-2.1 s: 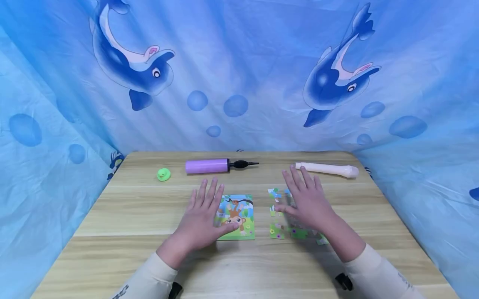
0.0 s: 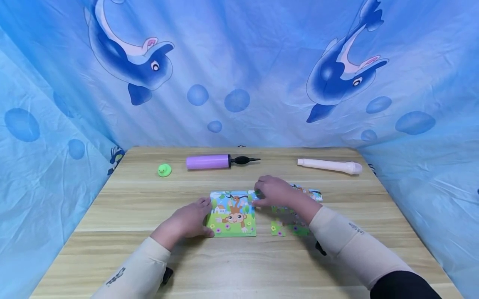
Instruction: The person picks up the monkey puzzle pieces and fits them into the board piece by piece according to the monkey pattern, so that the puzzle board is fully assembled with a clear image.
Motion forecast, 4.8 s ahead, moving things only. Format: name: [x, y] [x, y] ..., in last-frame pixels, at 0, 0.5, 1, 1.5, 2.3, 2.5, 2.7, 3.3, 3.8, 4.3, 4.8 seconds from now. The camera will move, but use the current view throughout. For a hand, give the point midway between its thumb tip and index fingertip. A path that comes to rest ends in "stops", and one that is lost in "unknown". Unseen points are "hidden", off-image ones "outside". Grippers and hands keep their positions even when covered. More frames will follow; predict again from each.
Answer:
sky and leaf corner puzzle piece: [257, 196] [238, 200] [226, 199] [219, 197] stops
monkey tail and branch puzzle piece: [296, 189] [296, 189] [296, 189] [296, 189] [296, 189] [296, 189] [296, 189] [295, 188] [293, 189] [286, 188] [267, 188]
right hand: [250, 199] [235, 206] [224, 205] [215, 204] [215, 205] [220, 202] [237, 194] [289, 188] [289, 193] [285, 192] [267, 191]

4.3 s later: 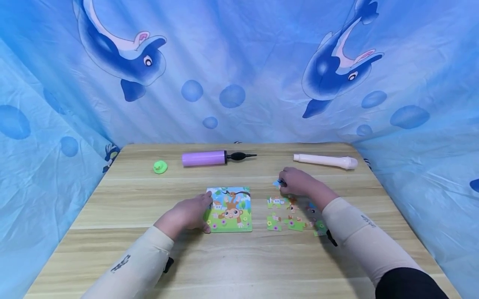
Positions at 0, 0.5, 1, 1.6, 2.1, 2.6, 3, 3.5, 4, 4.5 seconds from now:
monkey tail and branch puzzle piece: [282, 184] [263, 184] [235, 191] [227, 194] stops
right hand: [281, 188] [263, 187] [229, 196] [222, 198] [221, 197] [238, 185] [270, 176] [303, 180] [304, 190] [297, 189]

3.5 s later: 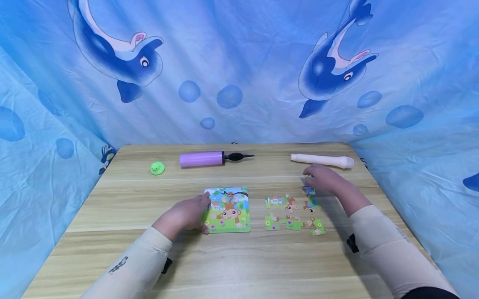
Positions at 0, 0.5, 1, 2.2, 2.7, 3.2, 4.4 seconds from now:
sky and branch corner puzzle piece: [309, 191] [309, 188] [301, 186] [242, 193] stops
right hand: [300, 180] [301, 190] [294, 189] [235, 195] [230, 198] [229, 201] [264, 196]

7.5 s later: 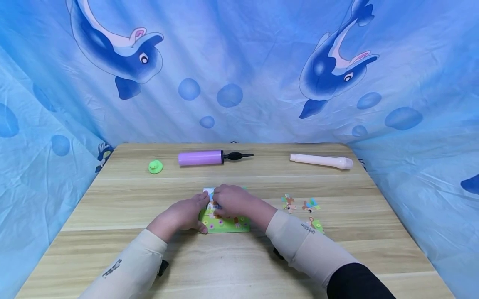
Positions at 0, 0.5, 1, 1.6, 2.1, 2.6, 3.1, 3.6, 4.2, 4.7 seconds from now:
monkey face puzzle piece: [288, 203] [288, 203] hidden hidden [289, 204] [287, 204] [274, 199] [249, 203] [226, 206] [226, 208]
right hand: [212, 212] [213, 213] [223, 199] [271, 193] [289, 205] [288, 206] [275, 201] [248, 203] [226, 210] [225, 211]

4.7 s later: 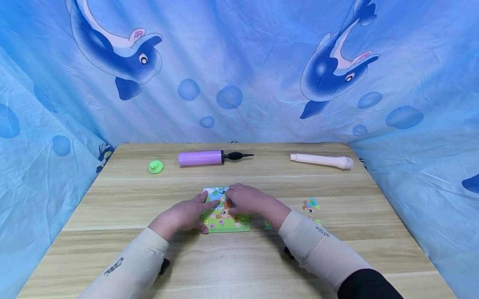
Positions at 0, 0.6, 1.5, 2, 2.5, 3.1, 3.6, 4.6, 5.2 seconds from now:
monkey ear and tree puzzle piece: [311, 205] [311, 205] [311, 205] [311, 205] [311, 205] [311, 205] [306, 202] [262, 203] [240, 204]
right hand: [225, 211] [225, 212] [226, 220] [229, 207] [271, 192] [311, 206] [307, 206] [264, 206] [239, 210]

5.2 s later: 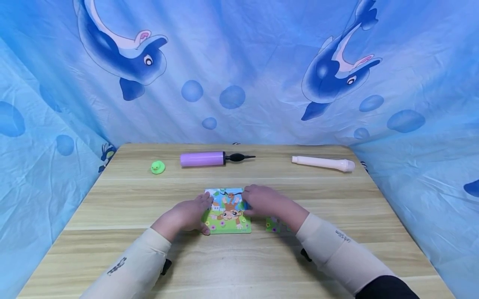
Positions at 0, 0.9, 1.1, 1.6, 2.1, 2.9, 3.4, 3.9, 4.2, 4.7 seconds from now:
green flower corner puzzle piece: [273, 224] hidden hidden hidden [272, 224] [267, 227] [247, 227] [224, 223] [219, 224] [215, 223]
right hand: [241, 211] [235, 217] [235, 216] [239, 216] [267, 222] [268, 232] [246, 230] [227, 227] [220, 228] [217, 231]

